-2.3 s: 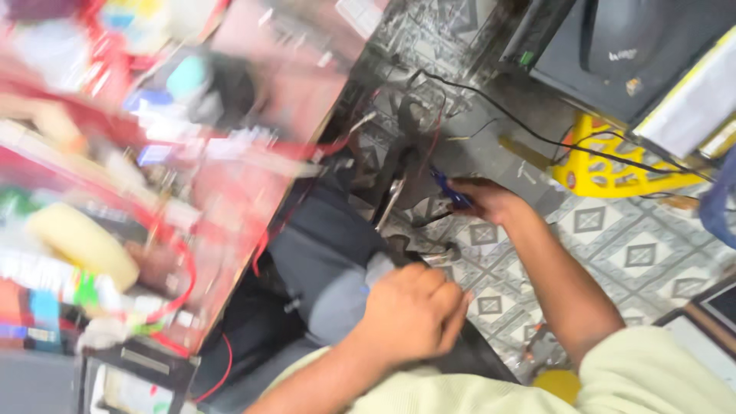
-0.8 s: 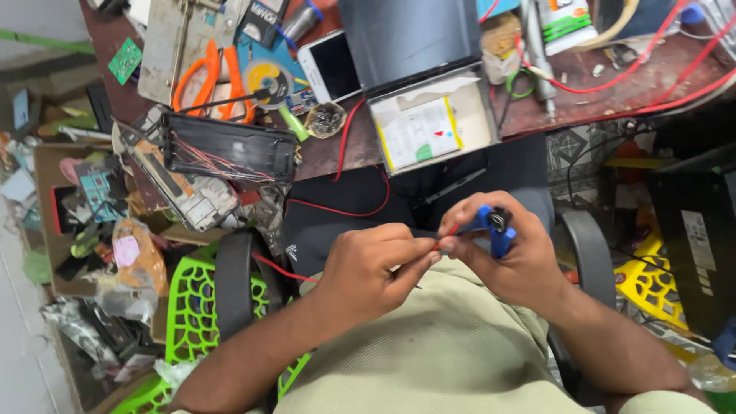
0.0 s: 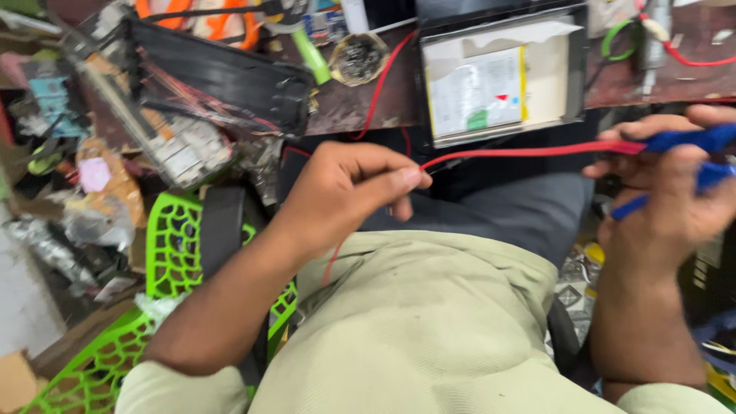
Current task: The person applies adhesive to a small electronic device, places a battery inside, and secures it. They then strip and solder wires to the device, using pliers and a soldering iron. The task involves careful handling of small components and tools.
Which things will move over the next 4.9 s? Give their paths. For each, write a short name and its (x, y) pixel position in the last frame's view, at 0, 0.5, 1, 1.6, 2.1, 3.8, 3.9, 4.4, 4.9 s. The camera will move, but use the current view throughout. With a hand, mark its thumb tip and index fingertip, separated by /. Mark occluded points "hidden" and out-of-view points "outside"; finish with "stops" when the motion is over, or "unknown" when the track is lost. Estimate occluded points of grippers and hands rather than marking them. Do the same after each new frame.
blue-handled wire cutters: (688, 161) (479, 244) (479, 246) (473, 251) (595, 216) outside outside (735, 179) (462, 265)
long red wire: (506, 153) (508, 183) (514, 187) (545, 196) (569, 204) hidden hidden (712, 122) hidden
short blue wire: hidden (409, 258) (421, 270) (433, 271) hidden hidden hidden (431, 222) hidden
left hand: (415, 176)/(426, 179) (440, 228)/(453, 233) (448, 235)/(457, 239) (452, 229)/(454, 223) (458, 245)/(465, 218) (411, 192)/(418, 214) (422, 197)/(426, 212) (461, 234)/(453, 225) (454, 192)/(476, 163)
right hand: (673, 161)/(683, 130) (457, 251)/(450, 202) (458, 256)/(452, 216) (451, 261)/(456, 226) (585, 217)/(581, 200) outside outside (660, 171)/(710, 157) (447, 268)/(447, 244)

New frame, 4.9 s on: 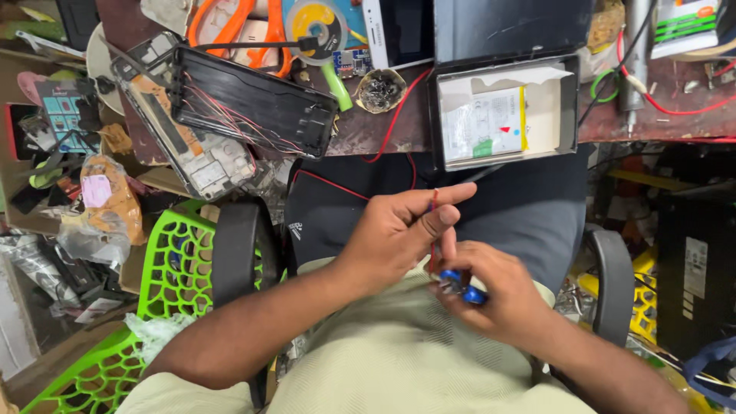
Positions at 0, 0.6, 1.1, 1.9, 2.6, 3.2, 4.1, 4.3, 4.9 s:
blue-handled wire cutters: (460, 286) (494, 250) (492, 253) (467, 247) (522, 257) (511, 264) (545, 271) (557, 273) (557, 273)
short red wire piece: (435, 224) (465, 240) (467, 248) (451, 244) (467, 269) (456, 225) (472, 246) (473, 241) (498, 243)
short blue wire: hidden hidden hidden hidden hidden hidden hidden (382, 208) (465, 274)
left hand: (455, 213)/(474, 188) (464, 253)/(462, 243) (468, 258)/(471, 247) (465, 254)/(430, 254) (469, 266)/(454, 266) (441, 237)/(466, 229) (465, 248)/(469, 243) (464, 253)/(472, 241) (474, 246)/(479, 229)
right hand: (445, 290)/(446, 265) (468, 259)/(475, 227) (457, 263)/(473, 233) (448, 266)/(454, 253) (478, 283)/(502, 258) (514, 282)/(516, 247) (484, 250)/(490, 242) (495, 233)/(489, 232) (480, 251)/(481, 243)

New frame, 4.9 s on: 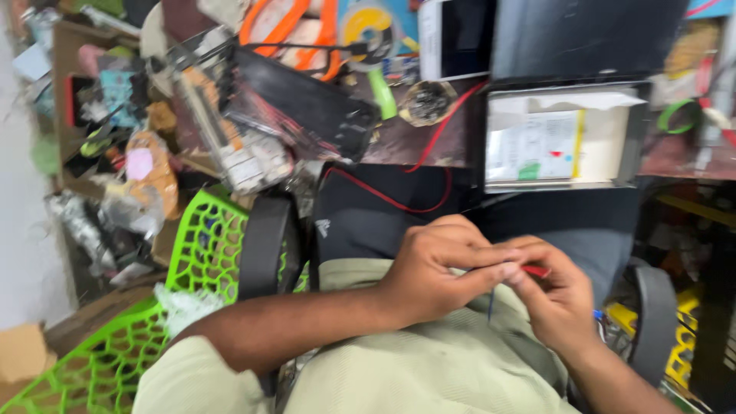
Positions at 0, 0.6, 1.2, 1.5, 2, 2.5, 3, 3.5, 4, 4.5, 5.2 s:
short red wire piece: (529, 270) (480, 254) (502, 260) (509, 260) (510, 274) outside (722, 63) (705, 64) (690, 76) (729, 80) (484, 229)
short blue wire: (491, 301) (500, 258) (497, 266) (499, 267) (492, 264) (497, 266) (503, 269) (510, 273) (500, 266) (501, 266) (505, 257)
left hand: (504, 273)/(511, 256) (482, 260)/(490, 253) (500, 267)/(501, 255) (482, 274)/(486, 263) (479, 264)/(483, 257) (489, 272)/(480, 265) (507, 288)/(498, 279) (504, 279)/(494, 271) (499, 271)/(489, 266) (498, 271)/(490, 267) (495, 264)/(501, 259)
right hand: (507, 274)/(509, 266) (491, 272)/(485, 261) (507, 276)/(502, 268) (512, 270)/(513, 262) (501, 280)/(507, 274) outside outside (734, 91)/(730, 80) (723, 84)/outside outside (505, 250)/(529, 234)

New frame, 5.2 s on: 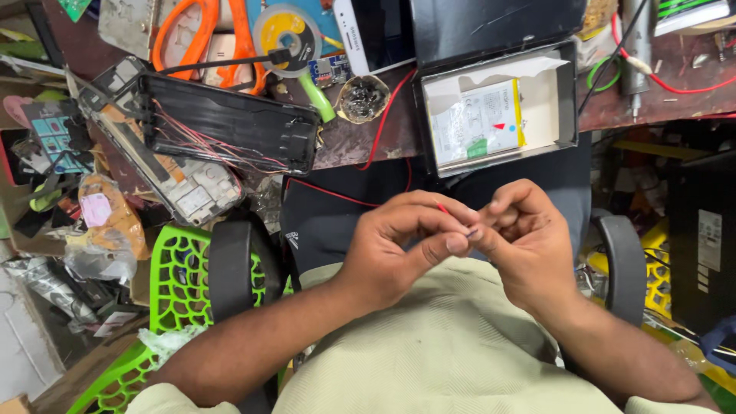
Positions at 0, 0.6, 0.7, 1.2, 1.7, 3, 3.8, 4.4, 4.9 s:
short red wire piece: (444, 209) (429, 215) (429, 217) (454, 234) (463, 233) (431, 197) (389, 165) (389, 156) (372, 149)
short blue wire: (471, 232) (459, 232) (482, 205) (621, 36) (607, 21) (501, 218) (413, 174) hidden hidden
left hand: (461, 242)/(466, 236) (451, 244)/(452, 231) (452, 247)/(453, 229) (437, 250)/(455, 247) (440, 249)/(448, 252) (456, 229)/(458, 203) (413, 187)/(411, 179) (400, 178)/(401, 171) (389, 166)/(396, 157)
right hand: (473, 225)/(493, 205) (446, 246)/(444, 238) (445, 250)/(446, 246) (646, 65)/(649, 53) (620, 42)/(632, 34) (509, 225)/(498, 221) (479, 104)/(488, 88) unknown

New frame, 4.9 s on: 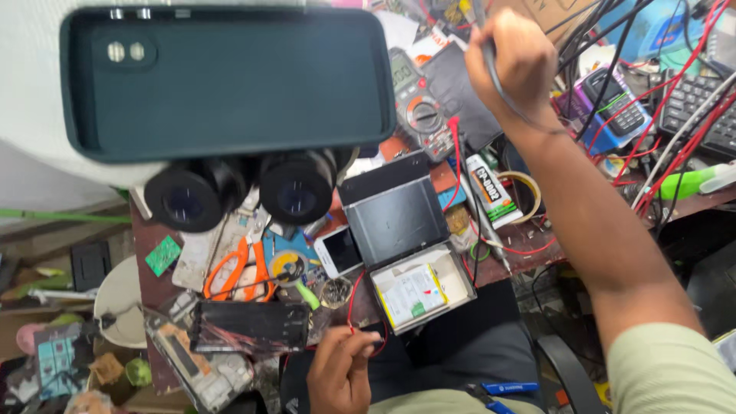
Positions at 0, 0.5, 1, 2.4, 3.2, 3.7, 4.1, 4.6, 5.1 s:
short red wire piece: (352, 330) (294, 312) (314, 308) (318, 310) (308, 306) (344, 369) stops
short blue wire: hidden hidden (340, 305) (344, 309) (335, 305) (375, 328) stops
soldering iron: (488, 52) (461, 251) (423, 215) (395, 210) (418, 212) (468, 354) (463, 359) (457, 359) (458, 354)
left hand: (367, 341)/(371, 333) (319, 315)/(317, 305) (334, 315)/(330, 305) (342, 317)/(337, 308) (331, 314)/(327, 303) (366, 343)/(366, 341) (370, 346)/(369, 349) stops
right hand: (486, 38)/(489, 31) (461, 252)/(460, 237) (443, 213)/(432, 209) (396, 209)/(395, 195) (427, 216)/(426, 205) (474, 371)/(490, 357) (470, 373)/(481, 364) stops

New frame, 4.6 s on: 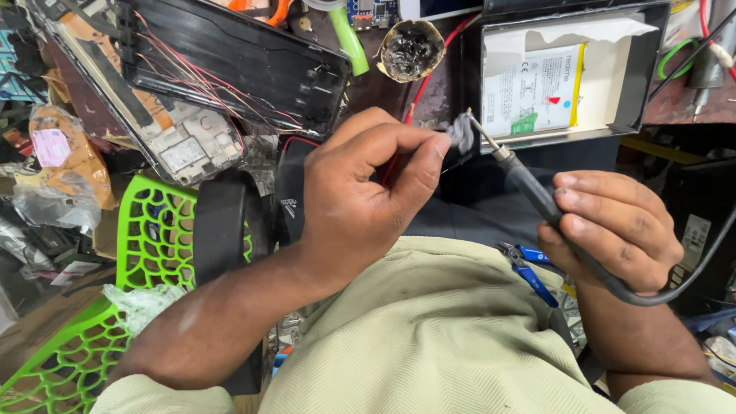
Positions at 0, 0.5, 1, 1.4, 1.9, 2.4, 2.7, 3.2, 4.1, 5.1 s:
short red wire piece: (389, 170) (393, 170) (400, 120) (395, 118) (393, 115) (396, 115) (396, 116) (389, 90) (396, 88) (394, 86)
short blue wire: (455, 129) (456, 131) (452, 129) (452, 127) (450, 126) (453, 128) (452, 129) (442, 102) (449, 96) (447, 95)
soldering iron: (538, 198) (542, 193) (535, 197) (531, 194) (528, 192) (530, 195) (526, 193) (582, 112) (645, 19) (636, 34)
left hand: (441, 147)/(437, 146) (441, 148)/(438, 148) (444, 148)/(434, 129) (443, 147)/(430, 132) (441, 145)/(427, 131) (442, 146)/(432, 135) (441, 147)/(433, 133) (434, 121)/(422, 104) (439, 117)/(427, 99) (438, 116)/(424, 97)
right hand: (535, 215)/(567, 213) (538, 218)/(571, 215) (525, 222)/(562, 222) (529, 228)/(560, 230) (526, 224)/(556, 225) (525, 226)/(558, 227) (522, 226)/(554, 225) (578, 143)/(630, 116) outside outside

